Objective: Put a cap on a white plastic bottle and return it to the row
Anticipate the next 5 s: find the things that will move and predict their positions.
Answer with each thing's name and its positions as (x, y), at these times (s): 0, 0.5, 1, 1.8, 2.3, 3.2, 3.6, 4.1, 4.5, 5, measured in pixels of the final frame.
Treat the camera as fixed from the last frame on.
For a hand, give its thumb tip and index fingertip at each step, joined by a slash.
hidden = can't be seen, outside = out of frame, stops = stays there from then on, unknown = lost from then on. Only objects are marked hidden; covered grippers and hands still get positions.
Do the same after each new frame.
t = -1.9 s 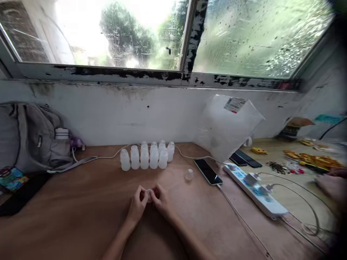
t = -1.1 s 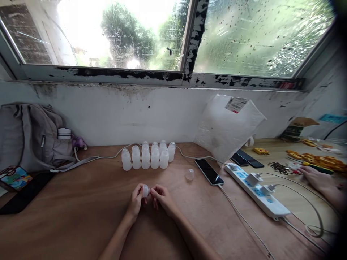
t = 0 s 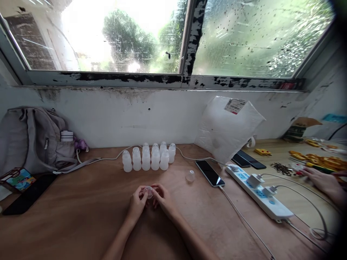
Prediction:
white plastic bottle: hidden hidden hidden hidden hidden (135, 147) (136, 135) (144, 192) (144, 192) (148, 192)
white screw ring with nipple: (149, 192) (150, 194) (150, 194) (150, 195) (147, 196) (160, 185) (161, 184) (161, 181) (162, 180) (162, 184)
left hand: (149, 191)/(149, 190) (150, 194)/(150, 195) (150, 194)/(149, 194) (147, 191)/(151, 189) (153, 196)/(151, 193) (140, 146)/(137, 144) (139, 133)/(135, 131) (148, 185)/(148, 175) (151, 194)/(142, 178) (151, 197)/(147, 186)
right hand: (152, 189)/(151, 188) (152, 193)/(151, 194) (153, 194)/(150, 193) (153, 188)/(152, 188) (154, 191)/(156, 195) (165, 181)/(166, 186) (166, 179)/(166, 184) (168, 180)/(166, 180) (169, 180)/(166, 181) (170, 183)/(168, 184)

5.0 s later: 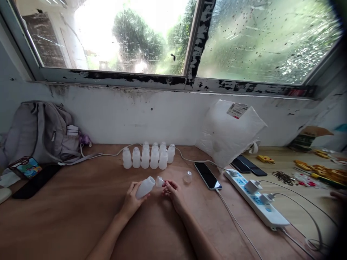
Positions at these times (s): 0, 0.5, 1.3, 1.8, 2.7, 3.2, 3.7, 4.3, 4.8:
white plastic bottle: (145, 188) (146, 193) (145, 194) (146, 195) (145, 196) (146, 197) (145, 194) (157, 213) (159, 207)
white screw ring with nipple: (159, 182) (159, 188) (159, 189) (158, 190) (158, 193) (158, 194) (157, 190) (165, 196) (167, 193)
left hand: (148, 194)/(145, 183) (147, 198)/(147, 187) (147, 198)/(147, 187) (147, 200)/(147, 188) (147, 202)/(148, 190) (148, 204)/(148, 191) (148, 199)/(147, 190) (163, 214)/(165, 211) (162, 215)/(163, 202)
right hand: (167, 181)/(165, 182) (167, 183)/(165, 186) (166, 184)/(166, 188) (165, 185)/(166, 191) (164, 186)/(169, 197) (164, 186)/(169, 198) (165, 186)/(164, 191) (164, 192)/(160, 187) (160, 192)/(162, 190)

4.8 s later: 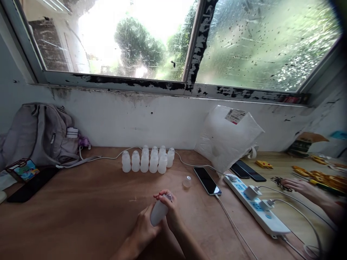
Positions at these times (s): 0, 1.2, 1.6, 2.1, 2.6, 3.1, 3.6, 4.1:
white plastic bottle: (158, 213) (149, 200) (148, 201) (148, 200) (145, 202) (147, 205) (148, 211) (148, 216)
white screw ring with nipple: (166, 198) (160, 194) (160, 195) (160, 195) (157, 198) (159, 203) (161, 209) (161, 214)
clear dome cap: (187, 183) (170, 186) (166, 193) (164, 195) (161, 197) (163, 203) (165, 209) (165, 213)
left hand: (161, 221)/(162, 207) (149, 205)/(150, 193) (149, 206)/(151, 194) (148, 204)/(150, 194) (145, 204)/(147, 196) (146, 200)/(145, 200) (141, 200)/(143, 206) (142, 204)/(143, 210)
right hand: (159, 198)/(161, 195) (176, 185)/(177, 183) (168, 189)/(172, 190) (167, 190)/(164, 188) (163, 194)/(160, 191) (163, 190)/(161, 201) (170, 200)/(165, 211) (167, 202)/(166, 213)

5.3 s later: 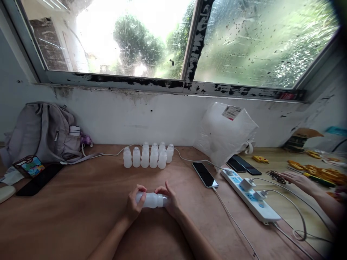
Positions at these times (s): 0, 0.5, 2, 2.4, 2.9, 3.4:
white plastic bottle: (149, 200) (151, 201) (154, 195) (150, 169) (137, 143) (137, 147)
white screw ring with nipple: (160, 201) (162, 201) (154, 186) (146, 156) (135, 136) hidden
clear dome cap: (164, 201) (165, 201) (154, 182) (145, 150) (135, 132) hidden
left hand: (145, 193)/(146, 193) (147, 193)/(149, 195) (157, 190)/(152, 176) (147, 149)/(145, 147) (137, 131)/(135, 130) (138, 143)/(137, 141)
right hand: (168, 181)/(158, 194) (164, 183)/(159, 194) (166, 184)/(162, 179) (170, 182)/(166, 178) stops

